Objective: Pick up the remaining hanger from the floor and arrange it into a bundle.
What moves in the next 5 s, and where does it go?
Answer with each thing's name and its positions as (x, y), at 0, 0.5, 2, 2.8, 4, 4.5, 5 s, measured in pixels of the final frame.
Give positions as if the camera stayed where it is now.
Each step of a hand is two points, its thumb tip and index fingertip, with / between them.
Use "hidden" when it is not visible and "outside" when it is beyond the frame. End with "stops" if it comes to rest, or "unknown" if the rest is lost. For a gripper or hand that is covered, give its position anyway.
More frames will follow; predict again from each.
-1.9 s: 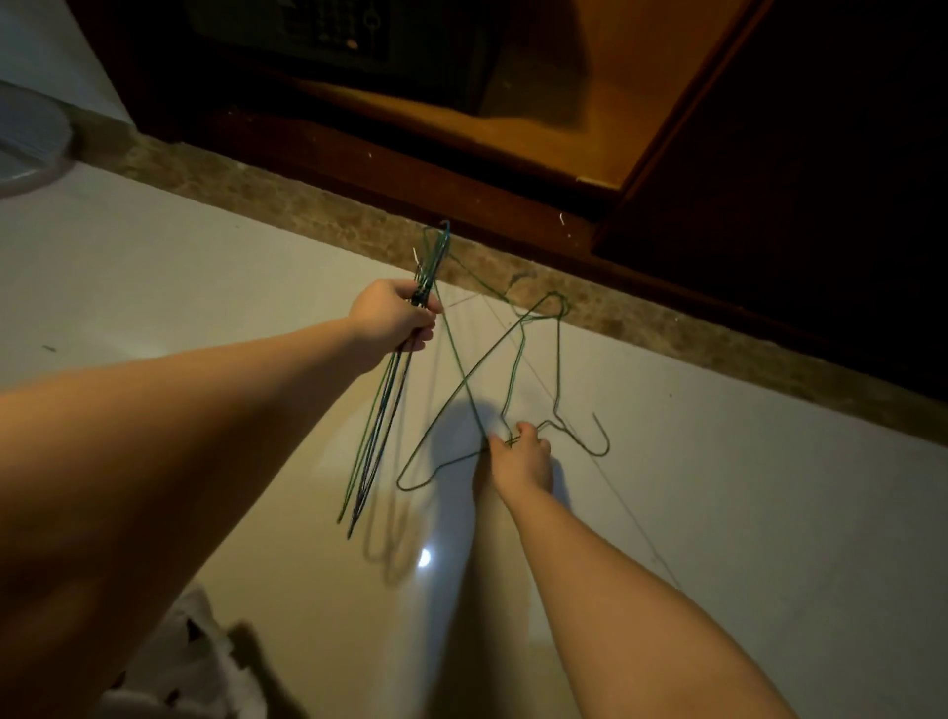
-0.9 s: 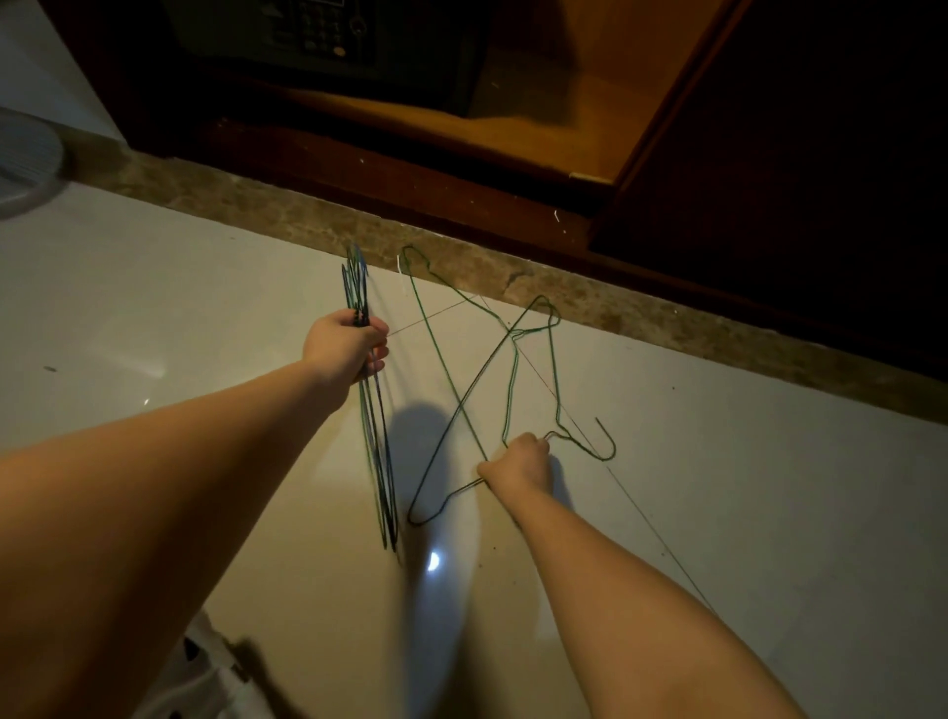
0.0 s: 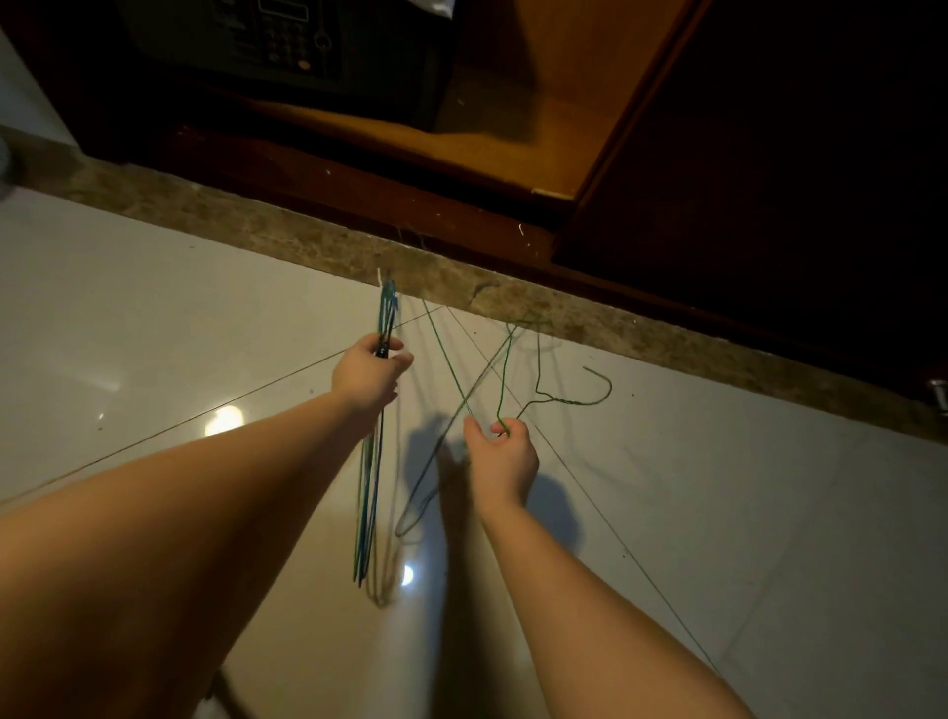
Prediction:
bundle of wire hangers: (373, 430) (446, 429) (423, 415) (434, 390) (431, 391) (325, 398) (286, 406)
dark green wire hanger: (489, 415) (504, 379) (576, 408) (585, 381) hidden hidden hidden
green wire hanger: (467, 338) (478, 280) (494, 295) (500, 366) (500, 366) (449, 370) (440, 355)
left hand: (407, 352)/(402, 347) (454, 338)/(456, 340) (464, 352)/(466, 354) (483, 346)/(493, 337) (439, 329)/(447, 310) (353, 339)/(364, 321) (304, 345)/(311, 327)
right hand: (469, 416)/(488, 429) (471, 402)/(492, 408) (611, 370)/(604, 357) (620, 345)/(623, 327) (478, 347)/(483, 332) (425, 431)/(441, 425) (463, 439)/(463, 436)

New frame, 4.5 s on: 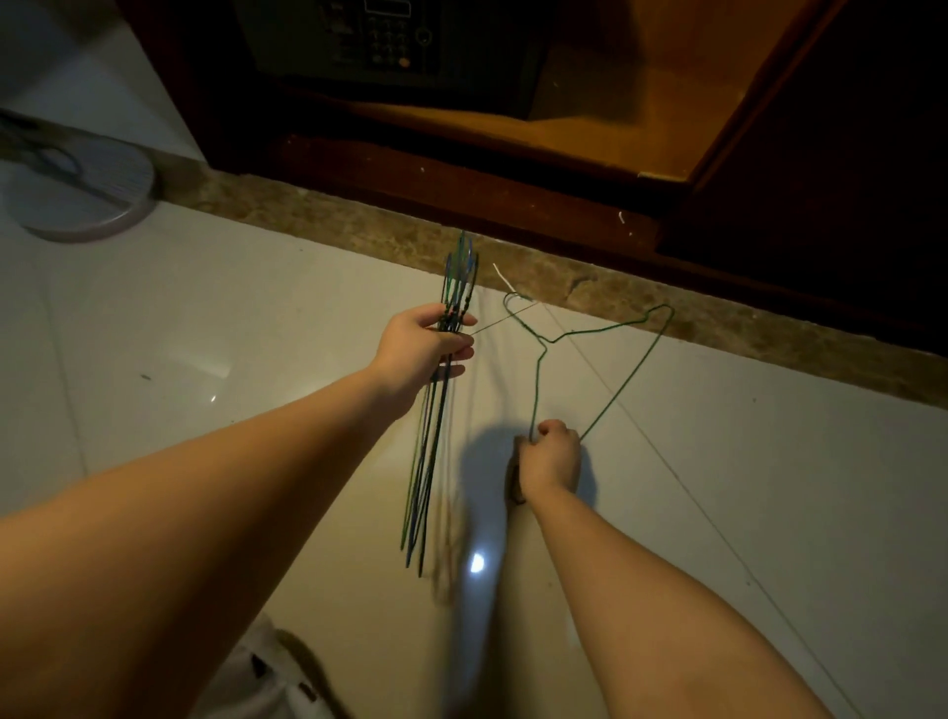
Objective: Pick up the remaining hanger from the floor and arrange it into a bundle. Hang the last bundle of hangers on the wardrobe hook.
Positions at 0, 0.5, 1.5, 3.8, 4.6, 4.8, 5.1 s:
bundle of wire hangers: (437, 400) (398, 407) (600, 340) hidden hidden hidden hidden
green wire hanger: (578, 378) (569, 362) (831, 210) hidden hidden hidden hidden
left hand: (463, 341)/(476, 322) (414, 346)/(423, 328) (593, 264)/(601, 245) unknown
right hand: (524, 433)/(539, 427) (565, 443)/(563, 439) (638, 367)/(633, 359) unknown

